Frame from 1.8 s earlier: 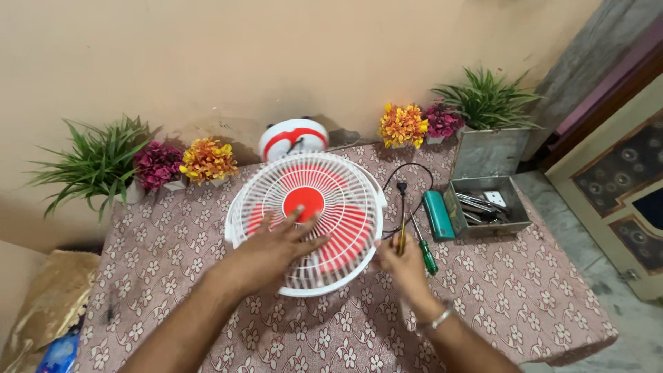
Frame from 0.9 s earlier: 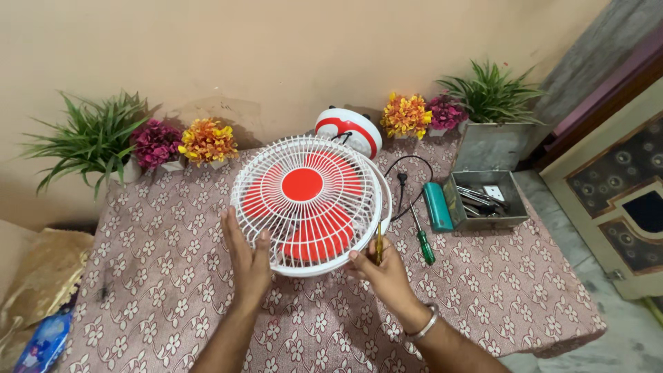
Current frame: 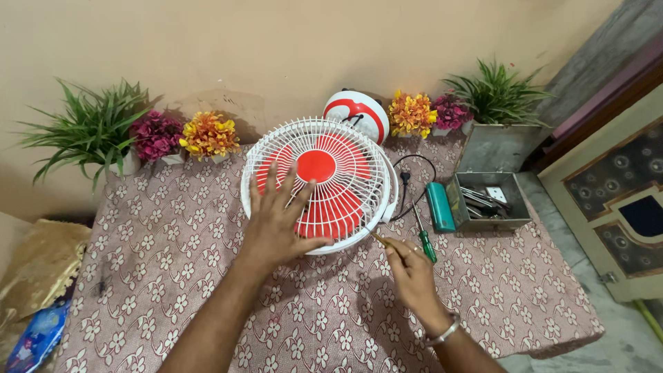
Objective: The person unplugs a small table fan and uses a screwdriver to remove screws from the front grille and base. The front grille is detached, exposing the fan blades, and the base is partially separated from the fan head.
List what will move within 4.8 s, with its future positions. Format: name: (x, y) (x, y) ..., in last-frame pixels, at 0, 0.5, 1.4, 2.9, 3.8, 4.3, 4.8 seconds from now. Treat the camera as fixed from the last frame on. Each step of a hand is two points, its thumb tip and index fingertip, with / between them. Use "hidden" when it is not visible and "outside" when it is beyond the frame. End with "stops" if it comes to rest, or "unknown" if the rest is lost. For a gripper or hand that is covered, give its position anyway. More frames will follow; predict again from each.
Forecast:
yellow-handled screwdriver: (385, 242) (392, 257) (363, 247) (394, 167) (399, 169) (396, 166) (405, 163)
left hand: (329, 248)/(313, 181) (329, 235)/(312, 188) (330, 227)/(310, 189) (269, 195)/(238, 179) (267, 196)/(237, 176) (267, 193)/(239, 173) (271, 185)/(236, 157)
right hand: (390, 251)/(384, 242) (384, 258)/(384, 251) (366, 254)/(359, 262) (383, 168)/(384, 161) (382, 171)/(388, 167) (382, 166)/(384, 157) (390, 163)/(396, 158)

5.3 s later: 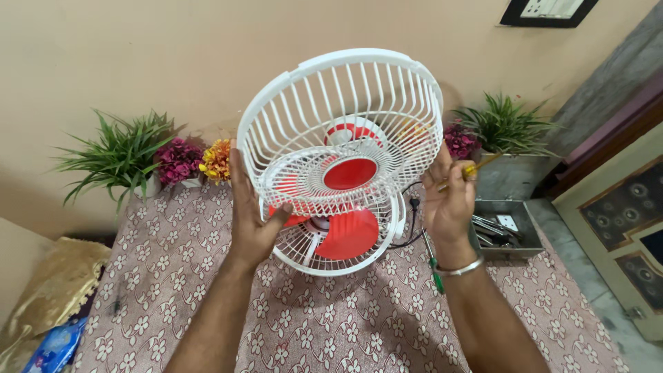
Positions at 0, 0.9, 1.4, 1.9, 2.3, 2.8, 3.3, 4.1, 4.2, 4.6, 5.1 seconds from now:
white front fan grille with red centre: (344, 145) (346, 138) (351, 171) (316, 187) (209, 202) (159, 250) (181, 265) (178, 285) (163, 279) (164, 256) (175, 268)
yellow-handled screwdriver: (470, 171) (489, 151) (472, 167) (442, 169) (360, 181) (250, 218) (259, 237) (267, 236) (260, 237) (256, 240) (258, 250)
left hand: (289, 205)/(234, 149) (271, 186)/(240, 137) (273, 197)/(255, 150) (228, 207)/(251, 197) (136, 267)/(159, 241) (67, 336)/(92, 300) (119, 329)/(98, 317) (173, 349)/(140, 359) (95, 350)/(108, 349) (92, 340)/(122, 309) (136, 325)/(98, 340)
right hand: (457, 170)/(456, 171) (479, 148)/(468, 155) (450, 162)/(451, 169) (421, 170)/(422, 172) (344, 186)/(342, 184) (235, 230)/(239, 230) (248, 246)/(250, 246) (250, 245)/(252, 237) (242, 244)/(244, 232) (230, 247)/(237, 245) (234, 257)/(241, 255)

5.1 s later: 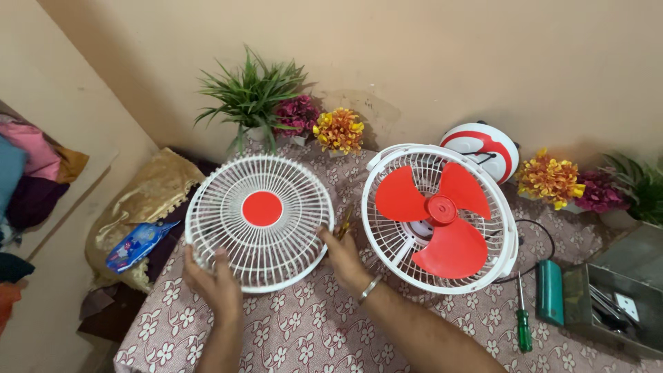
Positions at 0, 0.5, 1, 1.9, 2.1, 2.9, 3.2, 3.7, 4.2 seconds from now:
white front fan grille with red centre: (261, 212) (258, 225) (269, 193) stops
white table fan with red blades: (440, 213) (440, 213) (440, 213) (434, 223) (430, 218) (410, 234) (407, 232) (403, 228) (406, 226)
yellow-handled screwdriver: (342, 229) (341, 231) (335, 229) (544, 271) (530, 261) (494, 316) (545, 246) (535, 231) (528, 318)
left hand: (220, 252)/(187, 249) (221, 256)/(185, 251) (250, 217)/(213, 203) (360, 227)/(336, 199) (369, 225)/(354, 204) (340, 212)/(345, 213) (333, 234)/(339, 235) (341, 242)/(351, 244) (318, 199)/(338, 195)
right hand: (320, 228)/(322, 227) (312, 238)/(318, 239) (308, 237)/(329, 214) (516, 262)/(535, 254) (502, 255)/(523, 247) (460, 301)/(489, 295) (525, 238)/(539, 232) (505, 227)/(524, 228) (486, 302)/(507, 312)

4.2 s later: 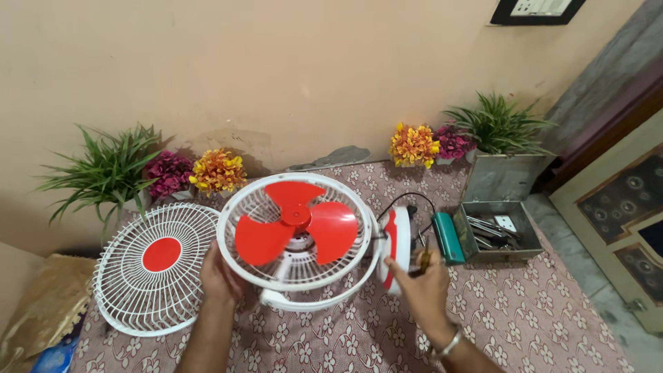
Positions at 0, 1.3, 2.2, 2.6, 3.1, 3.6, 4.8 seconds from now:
white table fan with red blades: (300, 230) (316, 211) (317, 210) (315, 212) (316, 211) (319, 208) (319, 199)
yellow-handled screwdriver: (424, 259) (433, 249) (435, 250) (433, 253) (433, 252) (440, 235) (407, 177)
left hand: (210, 243)/(232, 229) (251, 211)/(268, 211) (265, 245)/(268, 251) (264, 248)/(270, 250) (264, 249)/(270, 251) (272, 244)/(278, 245) (256, 172)/(242, 173)
right hand: (388, 262)/(408, 262) (409, 250)/(416, 243) (414, 251)/(424, 248) (409, 255)/(418, 243) (407, 254)/(418, 243) (421, 235)/(429, 234) (389, 192)/(384, 190)

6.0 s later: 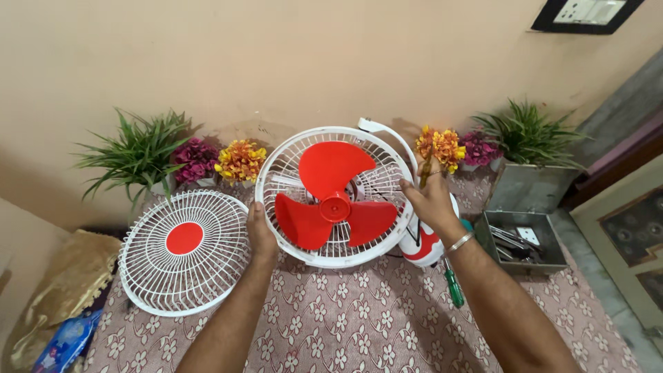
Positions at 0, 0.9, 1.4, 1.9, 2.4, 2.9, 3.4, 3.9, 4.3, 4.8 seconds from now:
white table fan with red blades: (337, 201) (346, 203) (345, 203) (349, 205) (373, 210) (379, 212) (382, 213) (382, 212) (378, 211) (376, 210)
yellow-handled screwdriver: (426, 170) (425, 169) (388, 196) (375, 208) (396, 242) (396, 248) (398, 244) (379, 251) stops
left hand: (257, 204)/(266, 201) (289, 182)/(285, 174) (290, 201)/(281, 188) (309, 213)/(294, 197) (347, 246)/(328, 220) (356, 247)/(336, 220) (355, 245)/(336, 219) (355, 243)/(335, 216) (349, 239)/(331, 215) (341, 237)/(325, 213)
right hand: (404, 183)/(419, 168) (404, 179)/(416, 142) (331, 234)/(357, 209) (344, 224)/(368, 216) (360, 246)/(392, 228) (361, 252)/(410, 221) (371, 244)/(393, 225) (395, 235)/(366, 230) (393, 231)/(373, 231) (357, 252)/(377, 239)

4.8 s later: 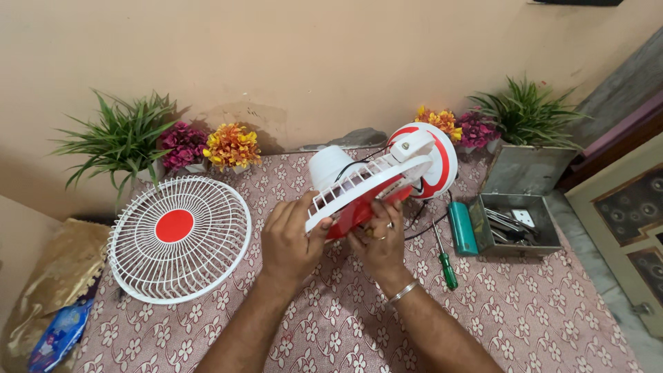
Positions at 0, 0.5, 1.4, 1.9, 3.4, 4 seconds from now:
white table fan with red blades: (367, 188) (365, 190) (343, 223) (348, 222) (373, 208) (373, 209)
yellow-handled screwdriver: (373, 229) (429, 219) hidden hidden (431, 239) (439, 226)
left hand: (331, 215)/(314, 191) (326, 216)/(311, 193) (258, 291)/(267, 251) (271, 291)/(276, 250) (354, 252)/(341, 219) (349, 252)/(338, 221)
right hand: (349, 230)/(368, 218) (410, 205)/(427, 199) (428, 199)/(405, 180) (453, 196)/(434, 168) (393, 240)/(415, 232) (409, 220)/(413, 225)

